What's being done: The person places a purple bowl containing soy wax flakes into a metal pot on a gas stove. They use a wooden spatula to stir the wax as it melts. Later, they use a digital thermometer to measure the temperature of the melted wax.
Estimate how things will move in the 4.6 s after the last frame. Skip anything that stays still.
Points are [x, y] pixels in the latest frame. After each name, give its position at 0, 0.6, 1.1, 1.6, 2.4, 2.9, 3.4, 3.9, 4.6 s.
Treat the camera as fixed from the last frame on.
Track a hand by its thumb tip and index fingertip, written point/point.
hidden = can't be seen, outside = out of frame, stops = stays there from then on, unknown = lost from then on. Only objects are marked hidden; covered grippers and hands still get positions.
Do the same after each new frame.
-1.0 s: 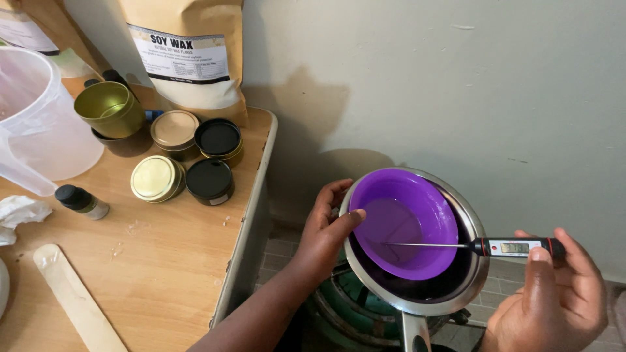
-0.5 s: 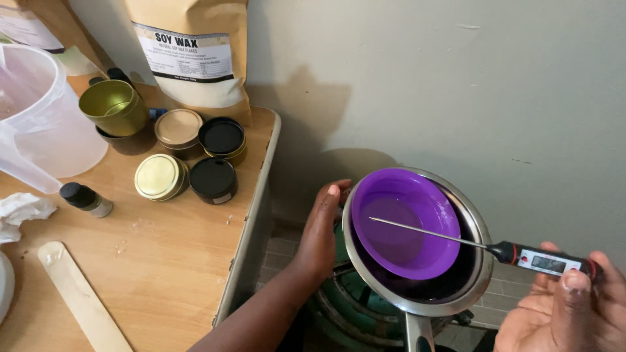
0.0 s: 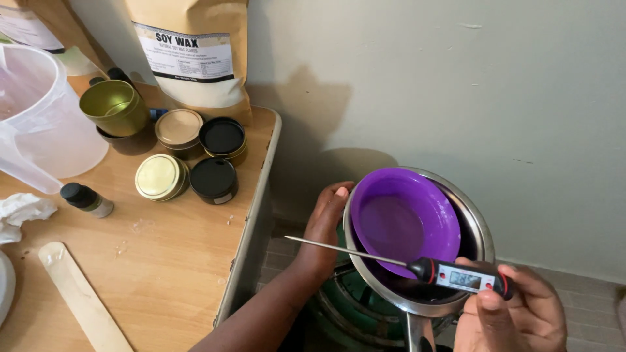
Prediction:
digital probe thermometer: [446, 275] [526, 262] [490, 247] [489, 244] [488, 245] [491, 245] [499, 246] stops
left hand: [341, 193]/[356, 187] [355, 207]/[355, 184] [353, 205]/[354, 184] [354, 206]/[355, 185] [353, 206]/[356, 186] [353, 206]/[357, 187] [354, 208]/[357, 188] [335, 194]/[346, 188] [312, 193]/[323, 191]
right hand: [487, 294]/[505, 273] [578, 271]/[595, 258] [529, 242]/[550, 236] [525, 239]/[547, 233] [523, 239]/[546, 232] [529, 241]/[552, 234] [539, 246]/[559, 237] stops

